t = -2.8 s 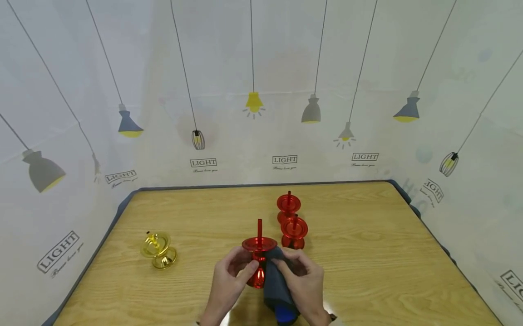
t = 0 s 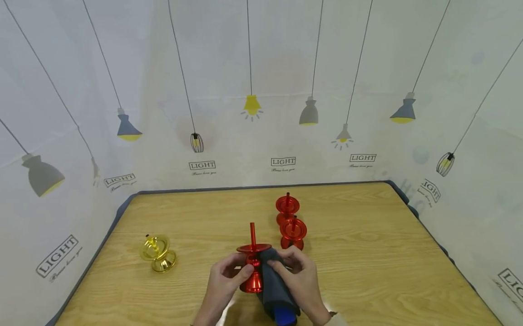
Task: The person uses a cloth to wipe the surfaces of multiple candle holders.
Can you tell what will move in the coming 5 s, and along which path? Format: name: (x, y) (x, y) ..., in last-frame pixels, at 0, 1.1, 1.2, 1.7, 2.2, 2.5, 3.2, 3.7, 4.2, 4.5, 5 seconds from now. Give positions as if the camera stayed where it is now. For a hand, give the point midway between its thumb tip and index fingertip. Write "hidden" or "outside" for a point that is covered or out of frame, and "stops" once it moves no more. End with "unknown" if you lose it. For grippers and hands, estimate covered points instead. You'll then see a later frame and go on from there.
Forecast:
red candle holder: (253, 262) (254, 263) (254, 262) (253, 265) (252, 259) (246, 233) (254, 212) stops
dark gray and blue cloth: (276, 286) (277, 288) (277, 287) (274, 290) (282, 286) (300, 285) (318, 290) (313, 293) (308, 292) stops
left hand: (255, 255) (256, 255) (257, 256) (259, 261) (256, 253) (249, 229) (256, 211) (244, 216) (159, 222) (158, 242) (172, 245)
right hand: (271, 253) (271, 256) (270, 256) (268, 260) (280, 251) (301, 251) (321, 267) (316, 267) (309, 267) (306, 267) (304, 266)

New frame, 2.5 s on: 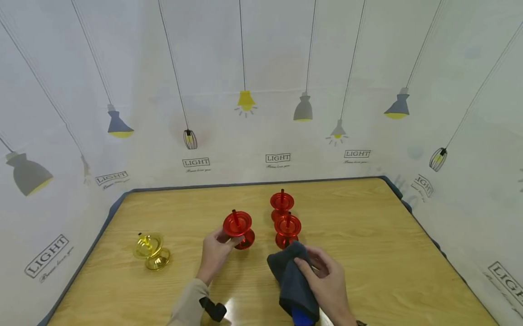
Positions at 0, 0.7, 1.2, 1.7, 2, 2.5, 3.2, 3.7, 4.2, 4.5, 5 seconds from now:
red candle holder: (239, 230) (248, 210) stops
gold candle holder: (152, 251) (152, 251) (152, 251) (152, 251) (151, 251) (156, 250) (238, 249) (248, 261) (252, 278) (253, 279) (260, 261)
dark gray and blue cloth: (294, 282) (312, 286) (306, 289) (302, 289) (298, 289) (298, 289) (280, 262) (276, 268) (280, 278) (281, 277) (283, 270)
left hand: (244, 227) (251, 208) (239, 213) (152, 220) (151, 240) (166, 243) (245, 247) (260, 257) (261, 271) (259, 268) (264, 258)
right hand: (295, 248) (315, 263) (310, 264) (303, 263) (300, 263) (298, 263) (286, 234) (277, 239) (273, 248) (274, 247) (285, 237)

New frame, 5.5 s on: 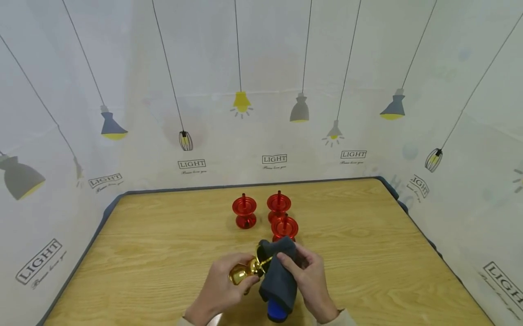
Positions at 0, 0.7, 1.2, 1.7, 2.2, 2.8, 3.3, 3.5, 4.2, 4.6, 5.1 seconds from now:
gold candle holder: (253, 267) (255, 267) (253, 272) (251, 273) (252, 269) (246, 271) (242, 268) (243, 270) (248, 269) (247, 273) (248, 279)
right hand: (278, 243) (278, 241) (276, 244) (275, 245) (279, 241) (272, 242) (270, 243) (270, 246) (274, 242) (272, 246) (270, 251)

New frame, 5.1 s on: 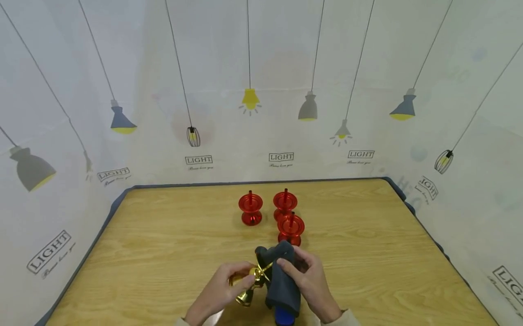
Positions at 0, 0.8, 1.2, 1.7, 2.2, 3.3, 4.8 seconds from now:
gold candle holder: (255, 276) (256, 271) (255, 282) (248, 261) (252, 265) (258, 267) (259, 267)
dark gray and blue cloth: (282, 280) (282, 278) (283, 281) (279, 271) stops
left hand: (261, 269) (263, 269) (258, 277) (250, 258) (255, 260) (263, 263) (262, 261)
right hand: (277, 249) (279, 247) (279, 250) (280, 249) (268, 254) (271, 254) (273, 252)

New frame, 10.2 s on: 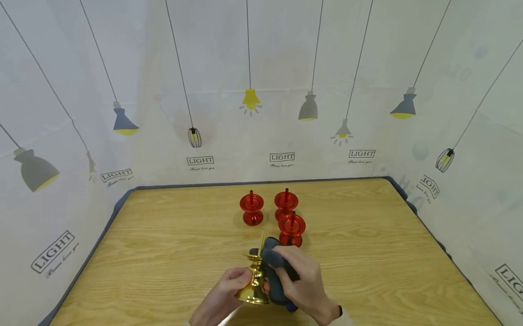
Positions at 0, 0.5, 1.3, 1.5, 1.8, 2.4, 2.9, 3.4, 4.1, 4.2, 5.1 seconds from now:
gold candle holder: (255, 271) (258, 269) (241, 256) (248, 258) (253, 261) (254, 271) (257, 264) (253, 266) stops
dark gray and blue cloth: (276, 271) (273, 265) (277, 272) (274, 281) (272, 287) (278, 297) (277, 294) stops
left hand: (261, 267) (263, 265) (248, 254) (253, 255) (255, 255) (256, 265) (256, 261) (256, 261) (259, 261) (259, 262) (255, 259)
right hand: (271, 251) (270, 253) (278, 247) (271, 256) (269, 259) (272, 262) (273, 261) (270, 260) stops

